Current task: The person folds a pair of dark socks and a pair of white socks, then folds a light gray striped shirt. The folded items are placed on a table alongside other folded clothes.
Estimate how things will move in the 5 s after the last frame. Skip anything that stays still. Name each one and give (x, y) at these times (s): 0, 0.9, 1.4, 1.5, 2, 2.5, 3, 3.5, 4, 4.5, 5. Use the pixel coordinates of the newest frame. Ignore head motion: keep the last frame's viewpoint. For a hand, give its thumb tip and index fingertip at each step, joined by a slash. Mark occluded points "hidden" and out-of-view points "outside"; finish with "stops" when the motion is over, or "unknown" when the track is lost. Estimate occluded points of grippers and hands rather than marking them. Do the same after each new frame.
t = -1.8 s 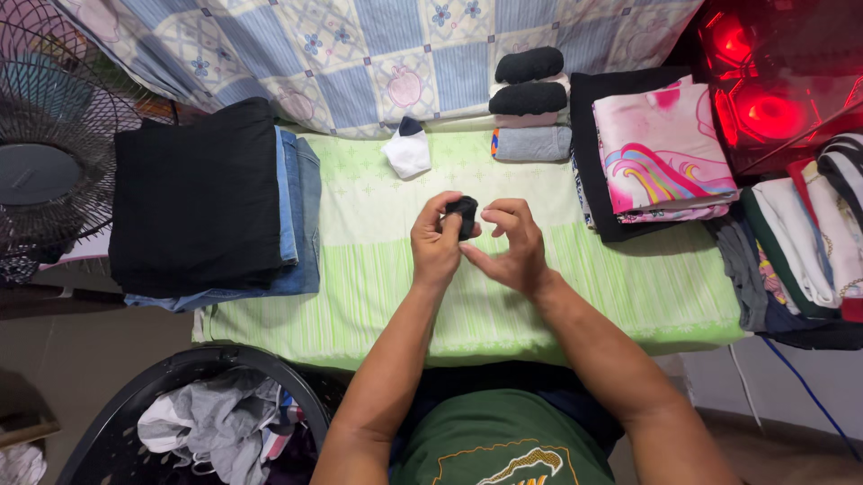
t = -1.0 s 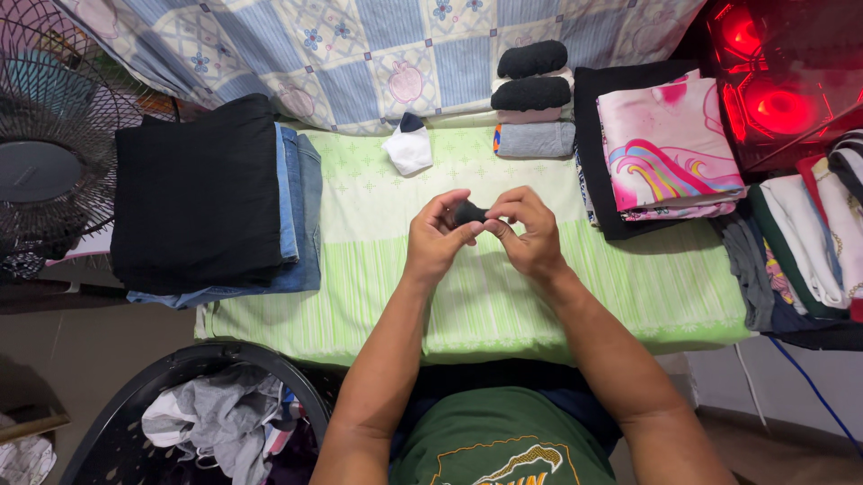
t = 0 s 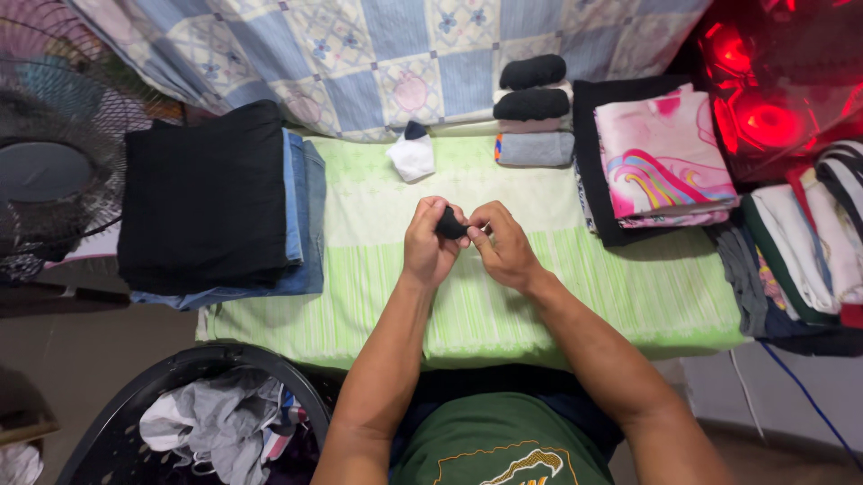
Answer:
small dark socks: (450, 224) (463, 231) (473, 221) (471, 220) (485, 223) (485, 241) (482, 223) (473, 218) (472, 215) (476, 223) (477, 220)
left hand: (437, 203)/(443, 202) (461, 205)/(463, 204) (467, 219)/(463, 200) (467, 212)/(463, 199) (483, 247)/(479, 206) (482, 250)/(482, 242) (474, 232)/(475, 210) (474, 232)/(465, 215) (470, 236)/(463, 203) (474, 235)/(470, 216) (476, 236)/(472, 212)
right hand: (472, 230)/(472, 223) (482, 228)/(485, 226) (483, 216)/(489, 208) (482, 219)/(481, 211) (485, 240)/(480, 206) (488, 250)/(483, 238) (486, 238)/(483, 216) (487, 230)/(503, 191) (489, 231)/(492, 199) (486, 231)/(486, 208) (484, 232)/(483, 214)

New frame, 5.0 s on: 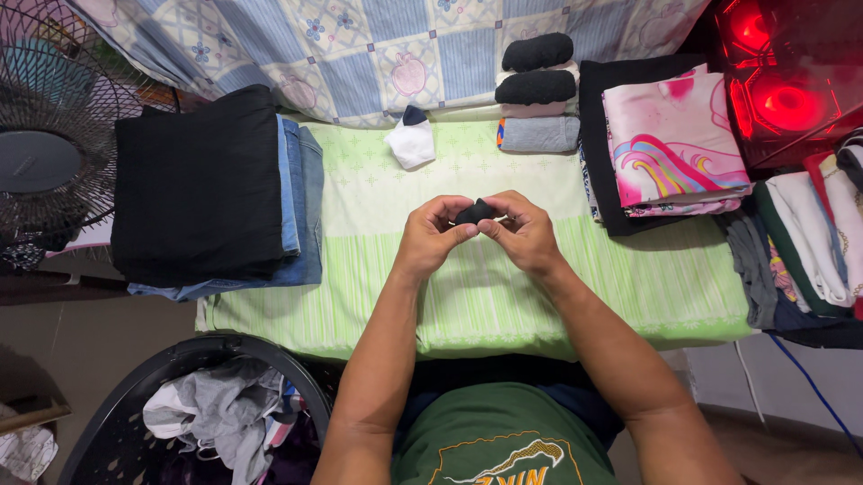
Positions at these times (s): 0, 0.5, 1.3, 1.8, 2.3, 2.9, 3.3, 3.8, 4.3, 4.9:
small dark socks: (476, 213) (472, 229) (530, 111) (526, 109) (534, 114) stops
white socks with dark heels: (411, 139) (411, 139) (411, 139) (411, 139) (407, 140) (445, 232) (454, 252) (448, 243) (455, 258) (459, 262)
left hand: (476, 228)/(472, 203) (472, 235)/(477, 214) (466, 215)/(464, 203) (453, 209)/(452, 197) (412, 156)/(393, 146) (439, 204)/(441, 175) (460, 210)/(462, 171) (466, 306)/(463, 285) (457, 297)/(453, 290) (458, 298)/(457, 295)
right hand: (484, 224)/(483, 205) (482, 233)/(474, 208) (529, 130)/(531, 112) (532, 127)/(522, 100) (460, 221)/(459, 201) (468, 230)/(457, 211) (482, 274)/(491, 239) (484, 287)/(475, 281) (474, 296)/(473, 287) (478, 301)/(477, 295)

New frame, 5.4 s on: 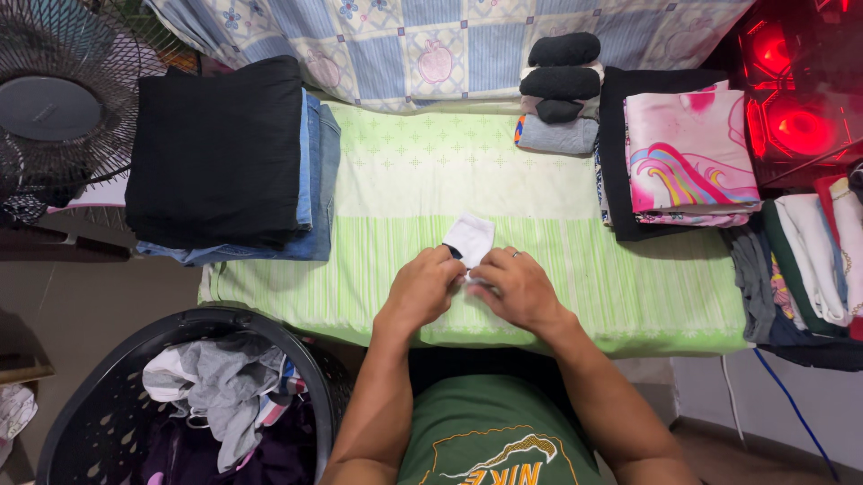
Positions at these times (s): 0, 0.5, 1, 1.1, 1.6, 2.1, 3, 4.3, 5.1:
white socks with dark heels: (469, 245) (465, 247) (466, 252) (466, 252) (464, 247) (468, 248) (468, 253) (471, 254) (485, 200)
left hand: (459, 282)/(460, 276) (462, 285)/(458, 272) (454, 259)/(455, 260) (457, 258)/(457, 258) (459, 264)/(460, 256) (463, 259)/(462, 245) (458, 267)/(466, 252) (459, 271)/(464, 247) (479, 200)/(482, 192)
right hand: (474, 292)/(475, 280) (474, 273)/(474, 265) (476, 263)/(478, 256) (469, 279)/(473, 268) (471, 261)/(471, 254) (475, 269)/(476, 253) (474, 275)/(469, 251) (473, 264)/(480, 250) (491, 204)/(504, 195)

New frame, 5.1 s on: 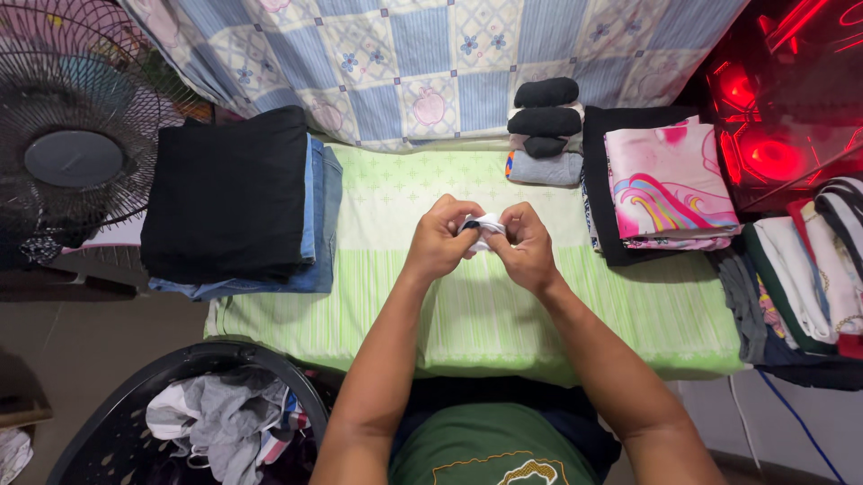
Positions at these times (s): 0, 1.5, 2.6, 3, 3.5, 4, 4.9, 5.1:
white socks with dark heels: (483, 230) (484, 227) (487, 225) (483, 234) (476, 229) (470, 215) (489, 222) (493, 227)
left hand: (477, 230)/(479, 222) (478, 227)/(486, 222) (484, 230)/(476, 218) (482, 239)/(477, 223) (480, 220)/(473, 211) (475, 210)/(464, 203) (480, 229)/(484, 209) (484, 233)/(486, 209)
right hand: (489, 233)/(501, 225) (496, 227)/(505, 217) (495, 228)/(494, 207) (490, 242)/(493, 213) (492, 232)/(495, 224) (495, 237)/(489, 231) (499, 236)/(501, 211) (489, 236)/(490, 216)

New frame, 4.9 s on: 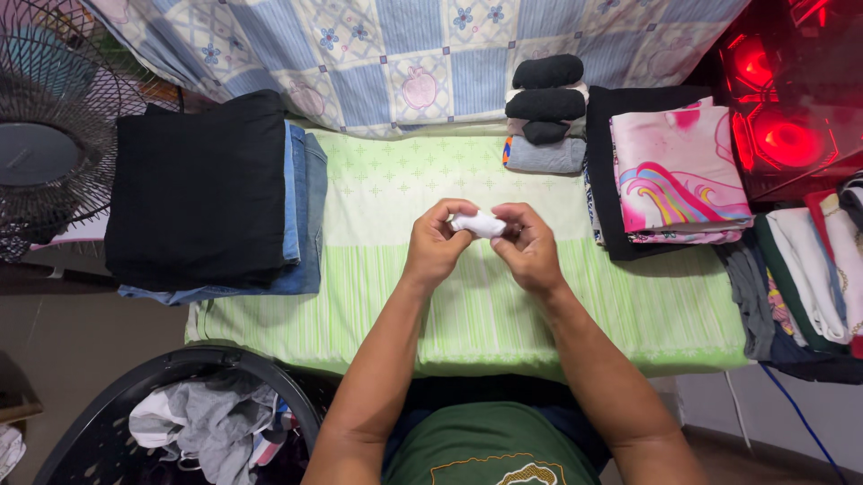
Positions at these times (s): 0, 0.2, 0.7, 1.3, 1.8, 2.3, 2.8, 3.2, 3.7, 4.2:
white socks with dark heels: (479, 224) (483, 229) (492, 223) (484, 234) (498, 228) (487, 224) (479, 230) (483, 242) (463, 243) (484, 224)
left hand: (470, 232)/(474, 211) (474, 236)/(475, 210) (467, 227)/(468, 210) (464, 224)/(461, 216) (478, 233)/(486, 218) (481, 232)/(486, 207) (475, 230)/(483, 215) (477, 229)/(491, 240) (456, 214)/(463, 221) (468, 220)/(473, 202)
right hand: (490, 239)/(492, 211) (480, 239)/(479, 217) (502, 219)/(505, 212) (487, 230)/(475, 229) (493, 230)/(503, 217) (494, 228)/(492, 214) (489, 235)/(493, 232) (496, 225)/(501, 229) (471, 243)/(469, 237) (484, 237)/(496, 214)

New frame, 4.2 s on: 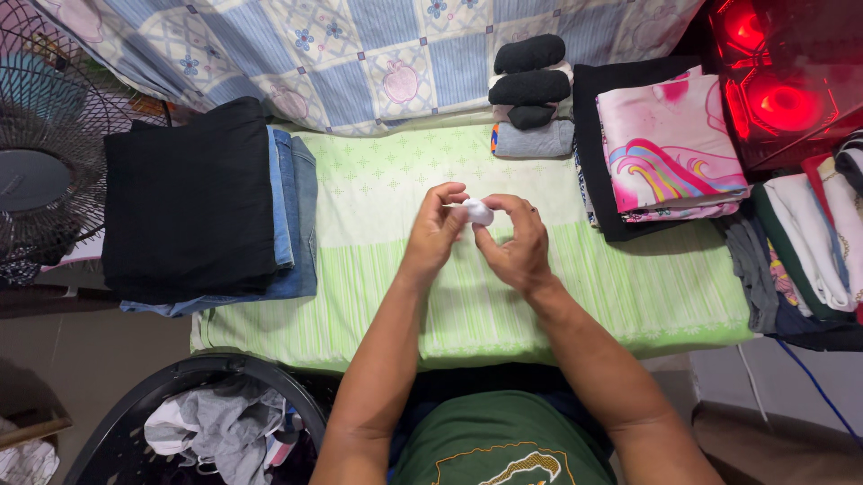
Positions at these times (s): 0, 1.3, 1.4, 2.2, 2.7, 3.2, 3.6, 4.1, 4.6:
white socks with dark heels: (476, 212) (477, 223) (477, 218) (479, 217) (532, 68) (527, 59) (527, 59) hidden hidden
light gray striped shirt: (222, 428) (222, 428) (222, 428) (222, 428) (222, 428) (222, 428) (222, 428) (224, 404) (180, 412)
left hand: (460, 208)/(466, 189) (464, 215)/(469, 211) (462, 216)/(468, 208) (466, 212)/(469, 200) (464, 210)/(465, 194) (445, 198)/(447, 190) (373, 236)/(366, 237) (233, 410)/(194, 374) (135, 383)/(121, 358)
right hand: (478, 224)/(489, 200) (475, 231)/(473, 210) (476, 228)/(477, 206) (477, 230)/(480, 209) (544, 79)/(550, 61) (475, 141)/(477, 125) (360, 237)/(354, 231) (254, 372)/(237, 363) (220, 422)/(202, 336)

